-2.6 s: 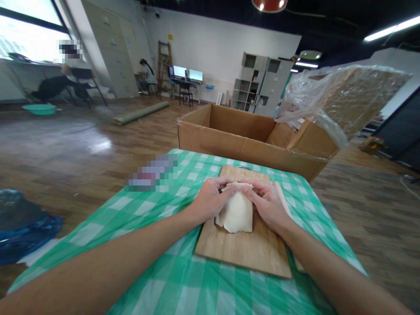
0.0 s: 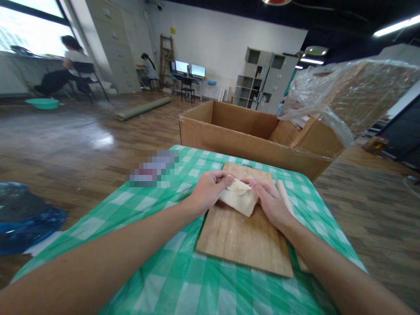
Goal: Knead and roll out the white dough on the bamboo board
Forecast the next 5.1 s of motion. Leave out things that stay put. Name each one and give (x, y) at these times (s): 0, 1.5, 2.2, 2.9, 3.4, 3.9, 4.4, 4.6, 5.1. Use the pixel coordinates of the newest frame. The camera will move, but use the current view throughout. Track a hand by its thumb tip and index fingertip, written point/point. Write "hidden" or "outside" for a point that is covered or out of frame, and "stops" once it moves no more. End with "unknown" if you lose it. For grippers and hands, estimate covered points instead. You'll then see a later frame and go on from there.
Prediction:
white dough: (238, 197) (243, 208) (242, 208) (239, 208) (238, 205) (238, 210) (238, 210) (239, 211) (240, 213)
left hand: (238, 179)/(237, 181) (244, 188)/(242, 193) (244, 189)/(243, 186) (244, 188)/(241, 183) (240, 183)/(238, 182) (242, 190)/(242, 189) (241, 189)/(243, 186) (242, 189)/(242, 187) (243, 188)/(241, 190)
right hand: (249, 184)/(239, 183) (245, 185)/(239, 188) (244, 187)/(239, 186) (243, 187)/(239, 183) (244, 186)/(242, 186) (244, 191)/(237, 186) (244, 187)/(238, 184) (243, 188)/(239, 190) (241, 190)/(239, 194)

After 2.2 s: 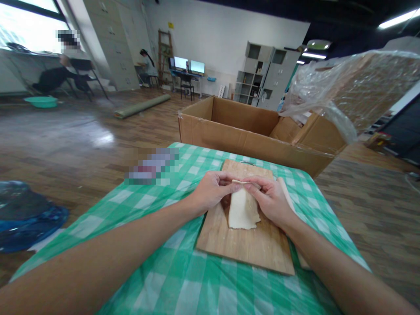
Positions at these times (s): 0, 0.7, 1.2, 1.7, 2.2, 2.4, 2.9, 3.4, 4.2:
white dough: (243, 206) (240, 206) (238, 203) (239, 208) (239, 207) (239, 208) (240, 211) (241, 208) (235, 201)

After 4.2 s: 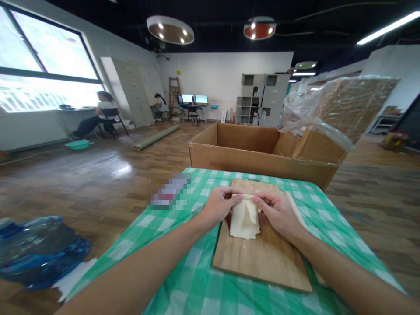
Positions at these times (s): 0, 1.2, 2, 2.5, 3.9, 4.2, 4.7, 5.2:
white dough: (245, 217) (243, 223) (245, 223) (246, 219) (247, 213) (246, 209) (249, 215) (251, 209)
left hand: (248, 198)/(245, 197) (250, 201)/(249, 202) (250, 203)/(249, 203) (250, 200)/(249, 201) (247, 197)/(244, 203) (247, 196)/(245, 199) (252, 201)/(250, 205) (250, 198)/(251, 196)
right hand: (253, 199)/(249, 202) (249, 203)/(244, 199) (251, 199)/(248, 200) (252, 198)/(249, 200) (250, 202)/(249, 211) (253, 198)/(249, 205) (252, 199)/(251, 205) (255, 195)/(253, 197)

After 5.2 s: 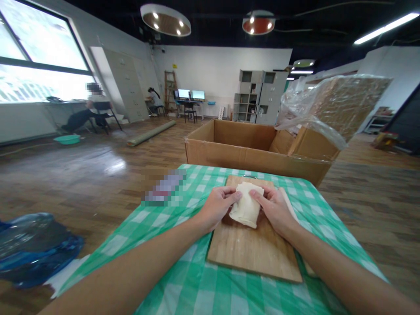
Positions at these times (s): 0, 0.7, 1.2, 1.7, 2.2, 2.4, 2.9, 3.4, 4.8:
white dough: (246, 205) (244, 222) (244, 219) (243, 223) (242, 221) (242, 211) (243, 211) (243, 213) (250, 213)
left hand: (245, 194)/(246, 192) (250, 206)/(247, 209) (247, 200)/(249, 206) (249, 202)/(249, 207) (249, 203)/(247, 206) (244, 195)/(241, 197) (246, 195)/(245, 194) (245, 194)/(244, 195) (248, 197)/(247, 206)
right hand: (250, 191)/(248, 193) (246, 201)/(241, 200) (249, 201)/(241, 197) (249, 204)/(239, 201) (245, 198)/(245, 205) (249, 192)/(245, 194) (248, 195)/(242, 192) (247, 195)/(243, 194) (248, 192)/(248, 198)

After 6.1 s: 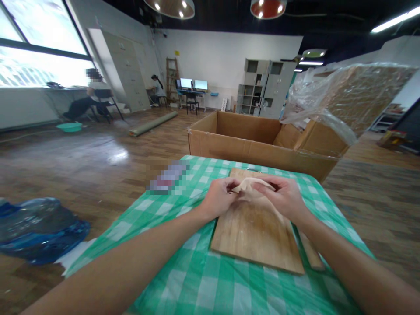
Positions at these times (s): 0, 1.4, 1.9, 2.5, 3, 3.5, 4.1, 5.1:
white dough: (251, 187) (246, 200) (245, 209) (246, 209) (247, 210) (246, 210) (252, 212) (253, 210)
left hand: (243, 196)/(244, 192) (241, 194)/(250, 195) (236, 198)/(241, 202) (242, 195)/(245, 194) (249, 199)/(247, 184) (250, 195)/(251, 198) (243, 197)/(245, 191) (244, 192)/(247, 192)
right hand: (255, 186)/(251, 182) (252, 208)/(246, 209) (247, 208)/(244, 210) (245, 201)/(246, 191) (250, 193)/(245, 187) (251, 191)/(248, 190) (256, 192)/(256, 198) (296, 213)/(310, 226)

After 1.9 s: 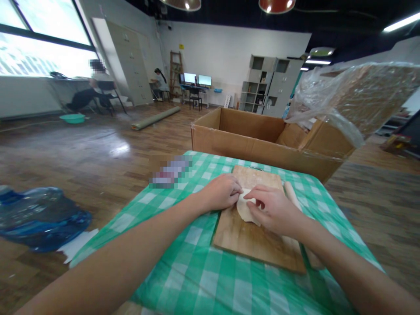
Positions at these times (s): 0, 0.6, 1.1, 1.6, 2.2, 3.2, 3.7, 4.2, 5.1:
wooden rolling pin: (301, 219) (301, 219) (301, 219) (301, 219) (301, 219) (305, 221) (254, 198) (255, 192) (257, 195)
left hand: (238, 196)/(243, 200) (245, 193)/(247, 192) (251, 197)/(250, 183) (254, 193)/(253, 196) (245, 195)/(248, 189) (246, 190)/(249, 190) (244, 182)/(246, 177) (248, 182)/(244, 180) (250, 187)/(245, 183)
right hand: (250, 206)/(247, 207) (248, 199)/(249, 190) (253, 191)/(248, 185) (254, 190)/(251, 188) (258, 190)/(258, 196) (298, 213)/(311, 226) (268, 205)/(269, 204) (261, 185)/(259, 186) (266, 195)/(259, 189)

